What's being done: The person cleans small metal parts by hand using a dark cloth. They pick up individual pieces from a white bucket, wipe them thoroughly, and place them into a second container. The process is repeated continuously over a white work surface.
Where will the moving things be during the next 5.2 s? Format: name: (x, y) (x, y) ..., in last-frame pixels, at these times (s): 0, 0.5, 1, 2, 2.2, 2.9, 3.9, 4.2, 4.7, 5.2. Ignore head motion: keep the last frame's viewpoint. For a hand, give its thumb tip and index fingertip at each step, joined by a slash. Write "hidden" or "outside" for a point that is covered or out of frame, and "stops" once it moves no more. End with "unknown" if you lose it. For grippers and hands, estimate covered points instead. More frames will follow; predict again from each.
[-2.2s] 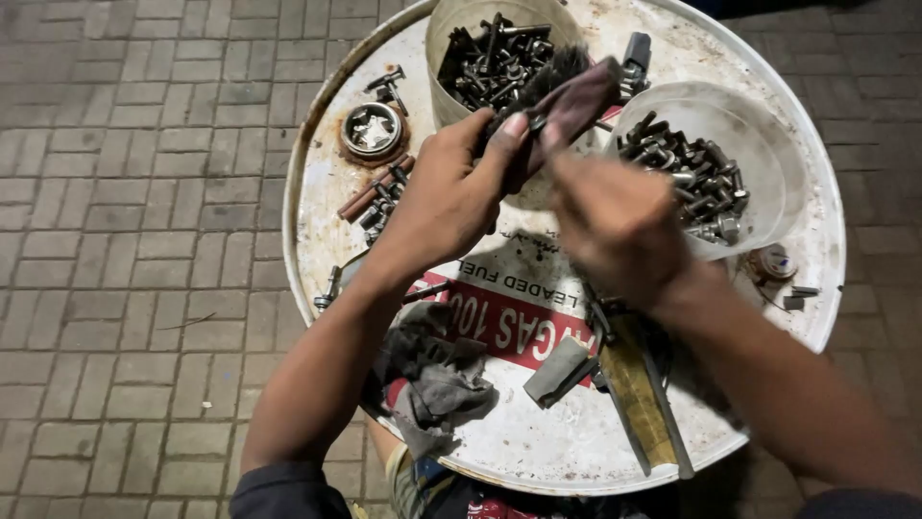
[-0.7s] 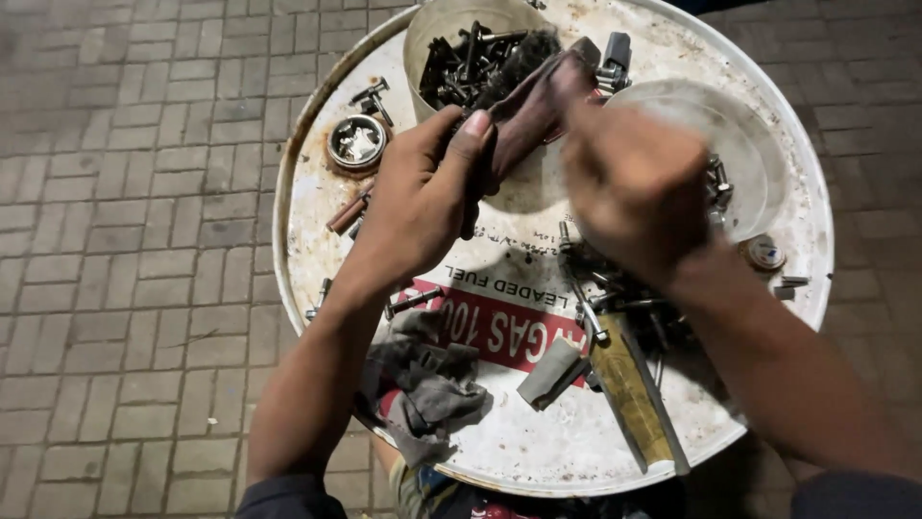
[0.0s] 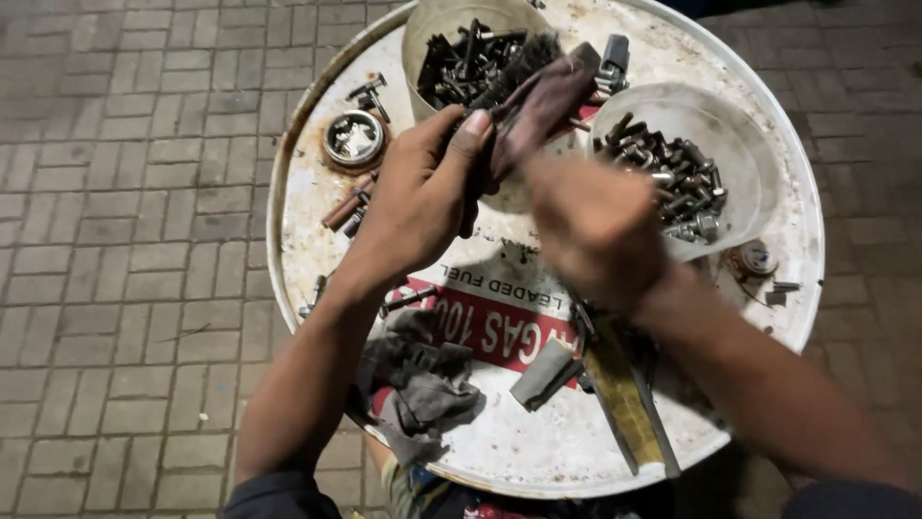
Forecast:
steel flange bolt: hidden hidden hidden (497, 145) (554, 90) (490, 142) hidden hidden (492, 132) hidden
left hand: (484, 120)/(482, 167) (496, 121)/(489, 168) (487, 124)/(494, 164) (485, 123)/(488, 170) (489, 122)/(489, 169) (479, 119)/(477, 168) (479, 123)/(489, 163) (482, 126)/(498, 157) (476, 113)/(484, 157) (479, 118)/(483, 167)
right hand: (552, 181)/(527, 201) (603, 110)/(580, 64) (587, 123)/(559, 85) (535, 179)/(514, 161) (583, 137)/(565, 89) (510, 201)/(504, 155) (583, 122)/(565, 73) (603, 121)/(573, 66) (518, 182)/(502, 139) (570, 166)/(541, 204)

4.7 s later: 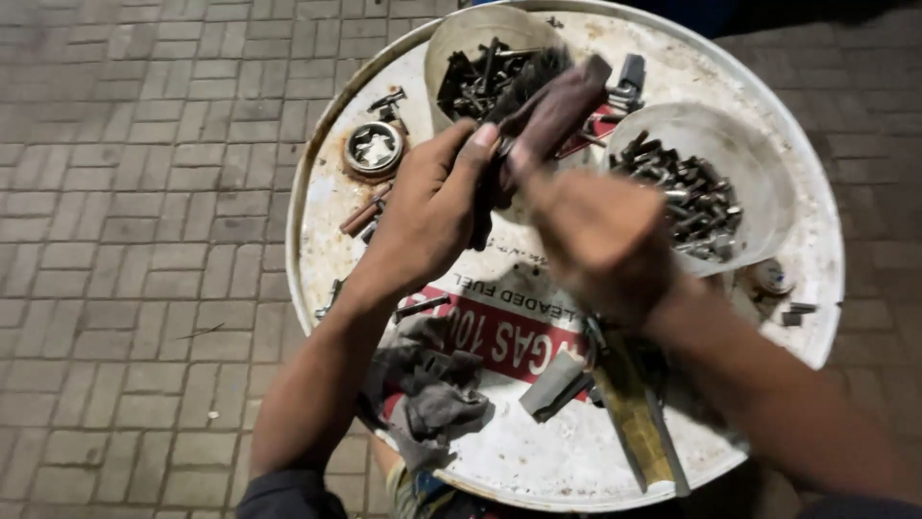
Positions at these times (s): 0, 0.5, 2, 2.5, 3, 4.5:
steel flange bolt: (507, 148) hidden (572, 92) (518, 157) hidden hidden
left hand: (492, 131)/(498, 173) (495, 136)/(497, 182) (508, 162)/(524, 155) (503, 159)/(512, 176) stops
right hand: (531, 197)/(516, 156) (582, 183)/(552, 220) (595, 144)/(588, 93) (545, 207)/(531, 171) (570, 202)/(557, 223) (624, 132)/(588, 107)

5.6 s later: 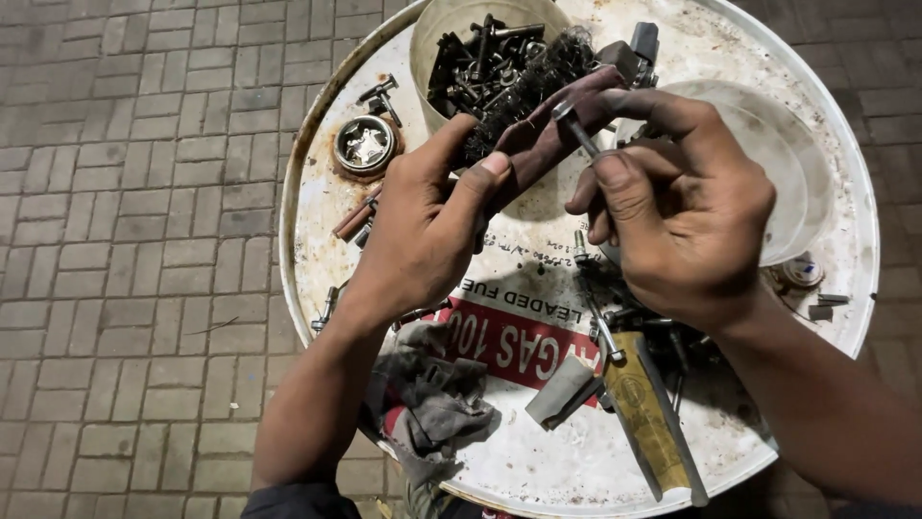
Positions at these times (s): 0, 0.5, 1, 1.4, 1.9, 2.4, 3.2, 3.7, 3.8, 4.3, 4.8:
steel flange bolt: (579, 133) (572, 136) (567, 130) (573, 128) (580, 106) (587, 82) (544, 133) (520, 161) (519, 162) (512, 168) (551, 129)
left hand: (496, 151)/(504, 139) (499, 152)/(513, 151) (501, 153)/(514, 151) (508, 162)/(515, 135) (501, 164)/(523, 157) (503, 159)/(511, 132) (497, 164)/(514, 169) (504, 166)/(516, 178) (495, 167)/(512, 175) (495, 166)/(511, 178) (501, 160)/(506, 186)
right hand: (604, 157)/(614, 106) (590, 162)/(577, 138) (587, 165)/(584, 138) (582, 155)/(584, 136) (560, 186)/(545, 195) (608, 120)/(599, 103) (588, 148)/(571, 123) (543, 210)/(525, 187) (562, 179)/(562, 175) (531, 219)/(521, 190) (586, 173)/(579, 207)

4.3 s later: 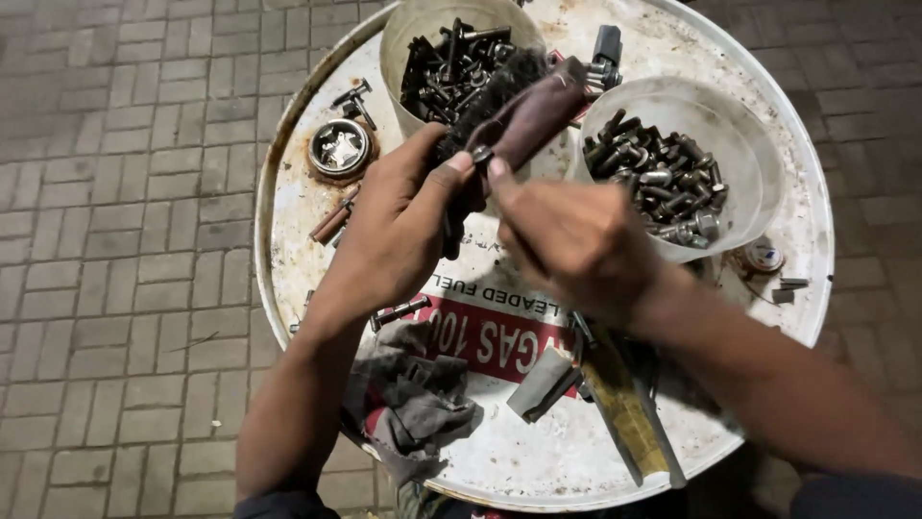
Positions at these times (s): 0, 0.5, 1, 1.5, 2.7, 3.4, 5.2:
wire brush wrapped in maroon cloth: (516, 112) (519, 113) (516, 108) (519, 107) (493, 96) (521, 117) (480, 88)
steel flange bolt: (484, 159) (519, 119) (562, 71) (508, 161) hidden (558, 102) hidden
left hand: (465, 155)/(483, 167) (471, 149)/(478, 175) (472, 147)/(482, 170) (466, 148)/(479, 170) (439, 145)/(464, 161) (471, 157)/(489, 170) (430, 126)/(448, 131)
right hand: (505, 208)/(494, 181) (554, 161)/(550, 195) (576, 117)/(562, 85) (532, 181)/(508, 158) (563, 201)/(535, 204) (577, 158)/(562, 154) unknown

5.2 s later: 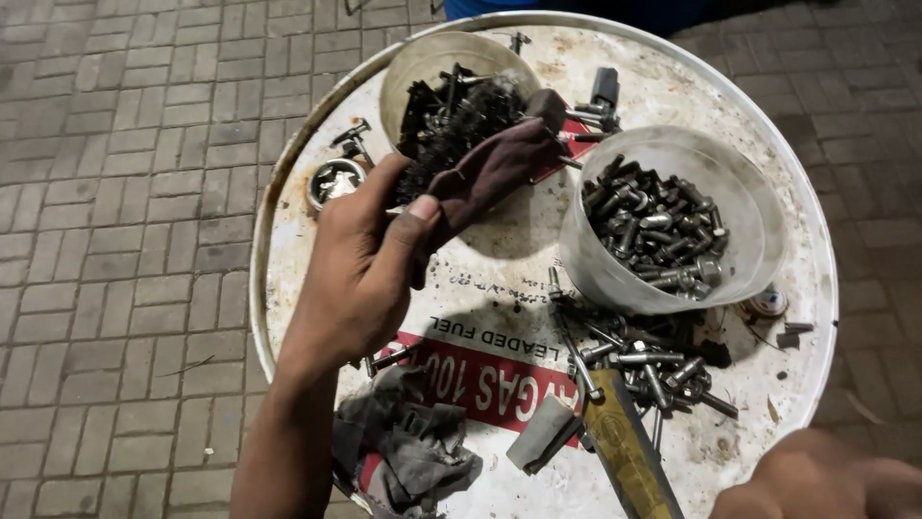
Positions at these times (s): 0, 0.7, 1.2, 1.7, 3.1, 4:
wire brush wrapped in maroon cloth: (475, 156) (481, 160) (481, 158) (490, 153) (505, 171) (508, 170)
steel flange bolt: hidden hidden hidden (708, 427) (478, 203) (479, 231)
left hand: (425, 196)/(444, 194) (427, 196)/(451, 174) (430, 195)/(447, 196) (447, 204)/(465, 209) (452, 213)/(465, 230) (456, 219)/(465, 243)

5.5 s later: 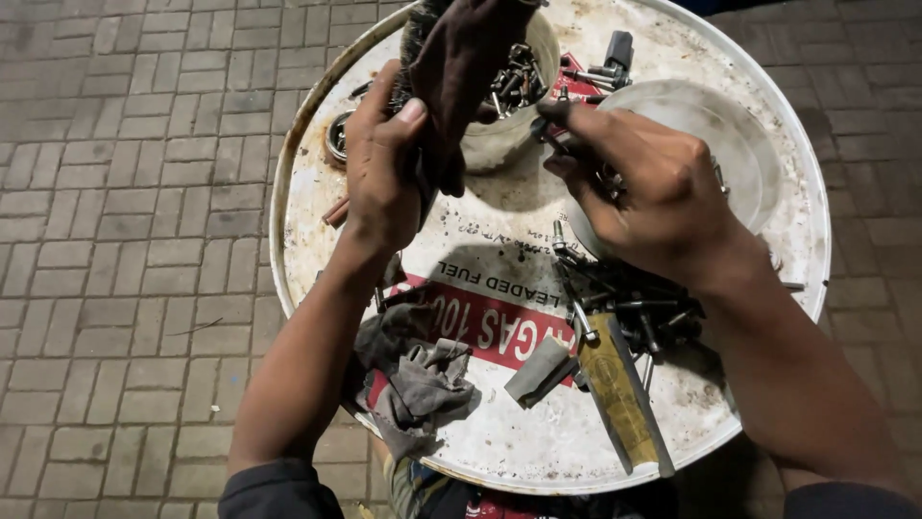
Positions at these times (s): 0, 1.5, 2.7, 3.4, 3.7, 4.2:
wire brush wrapped in maroon cloth: (455, 65) (380, 41) (513, 93) stops
dark bolt with washer: hidden hidden (503, 118) (503, 151) (506, 143) (510, 119)
left hand: (422, 115)/(445, 74) (355, 62)/(374, 66) (471, 126)/(480, 145) stops
right hand: (569, 160)/(559, 113) (533, 31)/(529, 44) (541, 145)/(530, 116) (521, 166)/(508, 102) (523, 160)/(521, 130) (530, 144)/(519, 99)

